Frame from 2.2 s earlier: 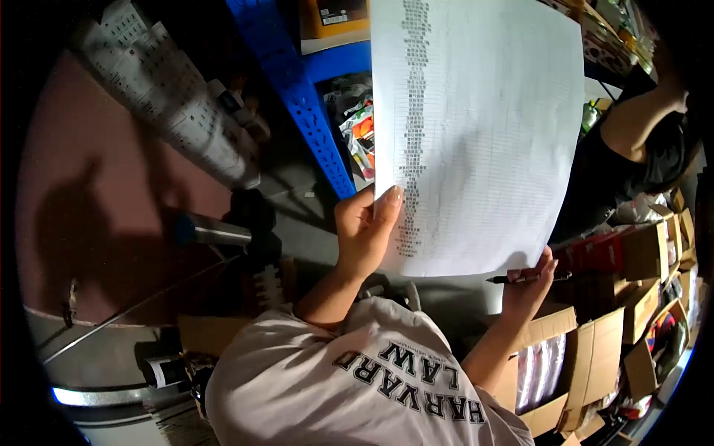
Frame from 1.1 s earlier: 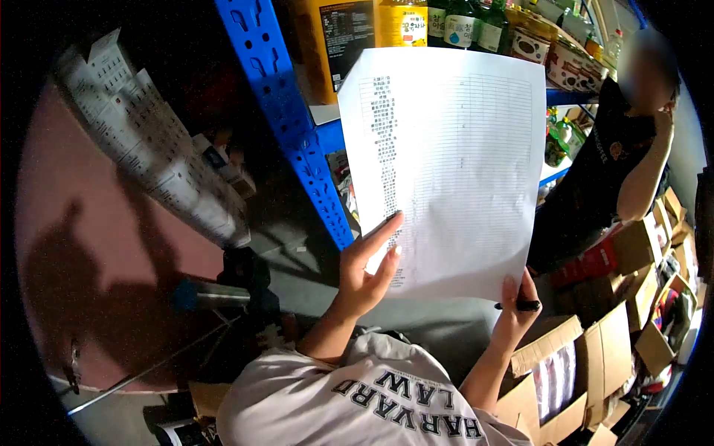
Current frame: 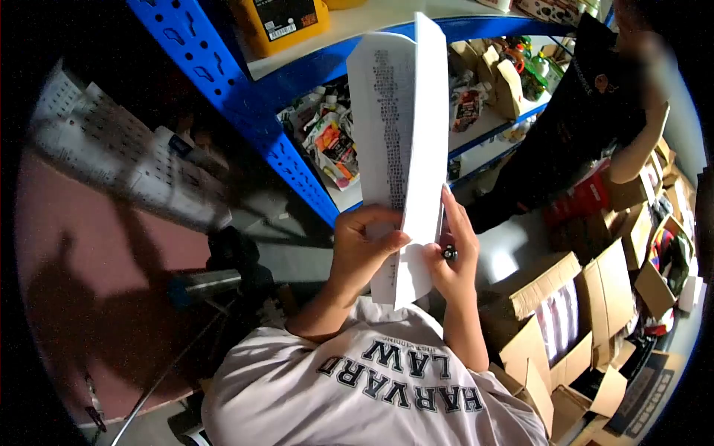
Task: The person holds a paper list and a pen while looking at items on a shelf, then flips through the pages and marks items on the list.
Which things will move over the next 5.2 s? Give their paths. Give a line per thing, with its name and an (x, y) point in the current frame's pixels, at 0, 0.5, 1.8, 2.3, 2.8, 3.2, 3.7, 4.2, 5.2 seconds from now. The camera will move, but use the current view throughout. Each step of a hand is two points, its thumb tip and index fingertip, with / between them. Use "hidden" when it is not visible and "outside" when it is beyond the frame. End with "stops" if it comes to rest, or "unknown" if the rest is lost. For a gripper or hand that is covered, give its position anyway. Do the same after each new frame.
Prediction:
stapled white paper list: (407, 162) (419, 170) (405, 193) (410, 194) (399, 183) (400, 179) (397, 171) (398, 184) (377, 216)
black pen: (450, 253) (473, 247) (510, 241) (508, 236) (504, 230) (504, 227) (503, 220) (504, 228) (478, 225)
left hand: (411, 234)/(404, 225) (414, 229)/(407, 225) (254, 266)/(271, 249) (239, 267)/(255, 246) (229, 269)/(242, 243) (229, 263)/(241, 234) (222, 253)/(233, 221) (225, 240)/(228, 207) unknown
right hand: (426, 244)/(444, 192) (466, 245)/(466, 189) (483, 224)/(479, 233) (482, 221)/(479, 226) (479, 214)/(476, 218) (479, 210)/(477, 210) (475, 204)/(475, 206) (477, 213)/(476, 216) (453, 215)/(463, 192)

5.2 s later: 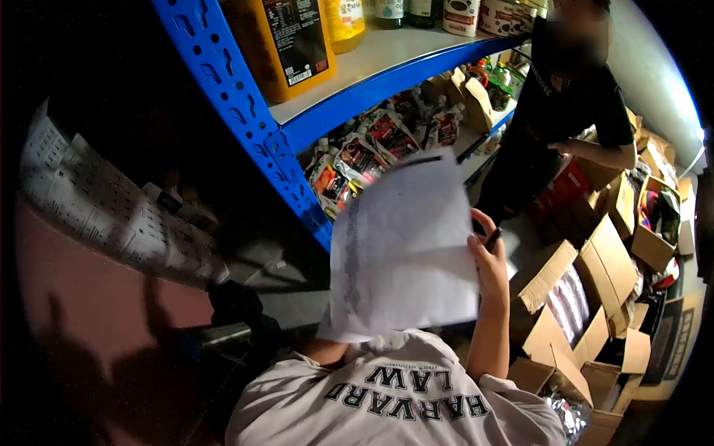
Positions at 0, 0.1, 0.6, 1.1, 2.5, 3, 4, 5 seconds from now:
stapled white paper list: (404, 251) (385, 271) (403, 277) (468, 266) (458, 287) (434, 228) (426, 111) (397, 66)
black pen: (491, 241) (478, 248) (467, 247) (525, 263) hidden hidden (499, 97) (468, 62)
right hand: (470, 237)/(472, 215) (463, 235)/(455, 221) (446, 248)/(447, 247) (506, 262)/(506, 256) (463, 225)/(453, 229) (471, 200)/(456, 202) (477, 101)/(479, 108) (493, 23)/(489, 43)

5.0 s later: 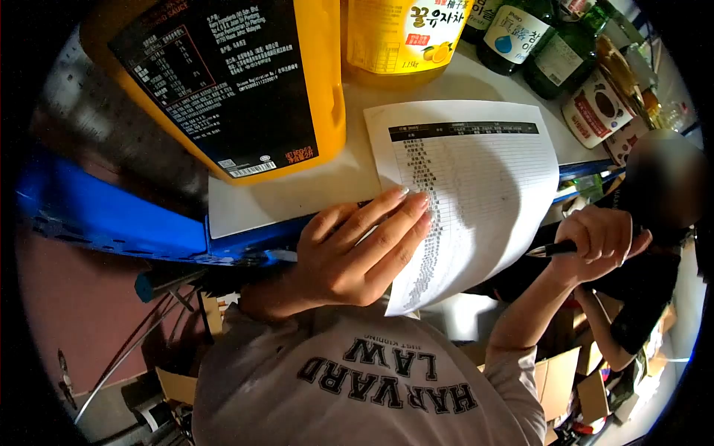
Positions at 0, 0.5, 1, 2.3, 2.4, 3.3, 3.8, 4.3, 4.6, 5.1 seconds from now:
stapled white paper list: (469, 195) (448, 199) (444, 193) (443, 173) (445, 173) (459, 175) (440, 303) (372, 393) (386, 363) (415, 374)
black pen: (571, 245) (486, 139) (465, 81) (533, 91) (536, 94) (546, 299) (486, 356) (423, 418) (434, 422) (471, 436)
left hand: (406, 233)/(418, 219) (406, 245)/(417, 226) (380, 231)/(382, 216) (380, 215)/(376, 208) (385, 214)/(378, 207) (385, 226)/(378, 220) (366, 322)/(380, 316) (347, 347)/(355, 328) (349, 343)/(369, 335) (347, 330)/(346, 339)
right hand: (650, 231)/(619, 260) (474, 125)/(462, 130) (365, 113)/(411, 130) (471, 115)/(505, 122) (477, 114)/(509, 121) (578, 256)/(567, 220) (474, 341)/(467, 334) (399, 398)/(399, 383) (402, 408)/(404, 393) (463, 413)/(445, 409)

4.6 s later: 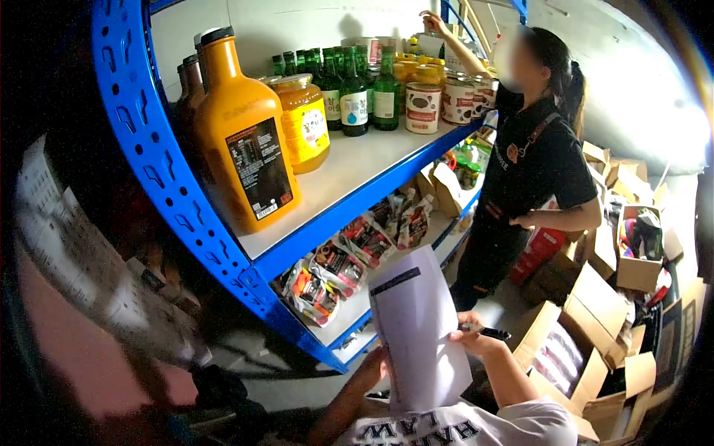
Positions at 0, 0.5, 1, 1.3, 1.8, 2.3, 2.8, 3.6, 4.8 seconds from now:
stapled white paper list: (418, 332) (436, 307) (439, 346) (461, 340) (449, 342) (442, 353) (421, 333) (332, 327) (316, 319)
black pen: (485, 331) (521, 314) (526, 328) (528, 337) (519, 342) (512, 347) (477, 339) (430, 340) (431, 334)
left hand: (384, 346)/(397, 341) (371, 318)/(375, 329) (343, 321)/(343, 304) (362, 336)/(375, 311) (335, 364)/(347, 357) (363, 324)/(380, 311) (397, 358)/(395, 343) outside (281, 404)/(283, 391)
right hand: (451, 337)/(444, 333) (490, 298)/(481, 315) (512, 310)/(510, 309) (510, 320)/(507, 321) (501, 318)/(497, 319) (494, 320)/(491, 320) (461, 317)/(460, 310) (398, 319)/(403, 328) (396, 301)/(395, 307)

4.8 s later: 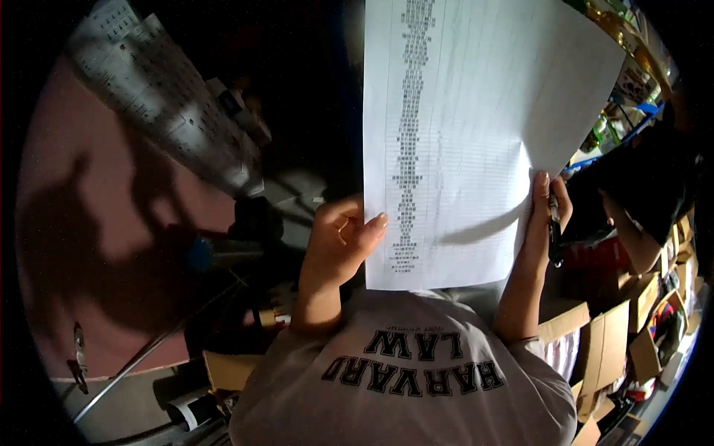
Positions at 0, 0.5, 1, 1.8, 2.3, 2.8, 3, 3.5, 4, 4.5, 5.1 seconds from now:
stapled white paper list: (469, 139) (489, 148) (506, 150) (512, 78) (526, 73) (501, 77) (478, 87) (503, 69) (505, 75) (507, 80) (499, 74)
black pen: (554, 227) (552, 253) (569, 254) (600, 169) (597, 128) (563, 81) (491, 61) (538, 43) (558, 49) (543, 46) (541, 42)
left hand: (381, 219)/(387, 207) (411, 205)/(408, 219) (434, 223)/(435, 230) (421, 182)/(451, 164) (497, 149)/(507, 136) (488, 166)/(492, 148) (471, 168)/(471, 149) (511, 134)/(511, 122) (513, 134)/(512, 124) (521, 138)/(521, 130) (521, 125)/(519, 119)
right hand: (544, 171)/(533, 180) (550, 196)/(540, 205) (569, 198)/(560, 208) (588, 108)/(580, 114) (597, 84)/(600, 73) (514, 72)/(525, 84) (442, 84)/(482, 91) (505, 66)/(530, 69) (526, 67)/(551, 70) (508, 64)/(536, 68) (507, 56)/(535, 61)

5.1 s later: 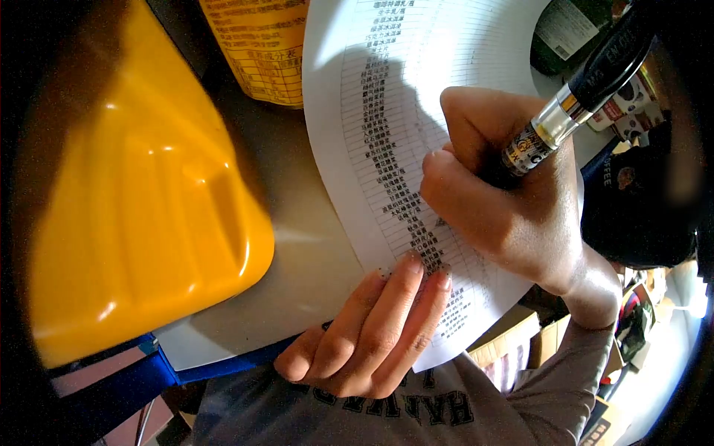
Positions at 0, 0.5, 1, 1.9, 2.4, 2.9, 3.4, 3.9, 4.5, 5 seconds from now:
stapled white paper list: (424, 167) (430, 167) (428, 163) (436, 154) (436, 154) (437, 137) (441, 120) (437, 116) (473, 124) (471, 140)
black pen: (541, 134) (570, 129) (585, 126) (586, 125) (591, 122) (512, 302) (501, 292) (498, 313) (606, 277) hidden
left hand: (428, 300)/(431, 280) (422, 299)/(434, 283) (434, 296)/(432, 274) (437, 287)/(430, 267) (430, 278)/(426, 269) (427, 303)/(428, 280) (431, 280)/(425, 258) (425, 301)/(413, 282) (414, 299)/(420, 287) (419, 328)/(415, 331)
right hand: (441, 155)/(505, 184) (475, 147)/(530, 175) (506, 137)/(553, 161) (523, 131)/(563, 150) (544, 120)/(544, 128) (480, 282)/(507, 285) (468, 268)/(495, 268) (473, 284)/(496, 291) (625, 267)/(628, 233) (575, 248)/(559, 228)

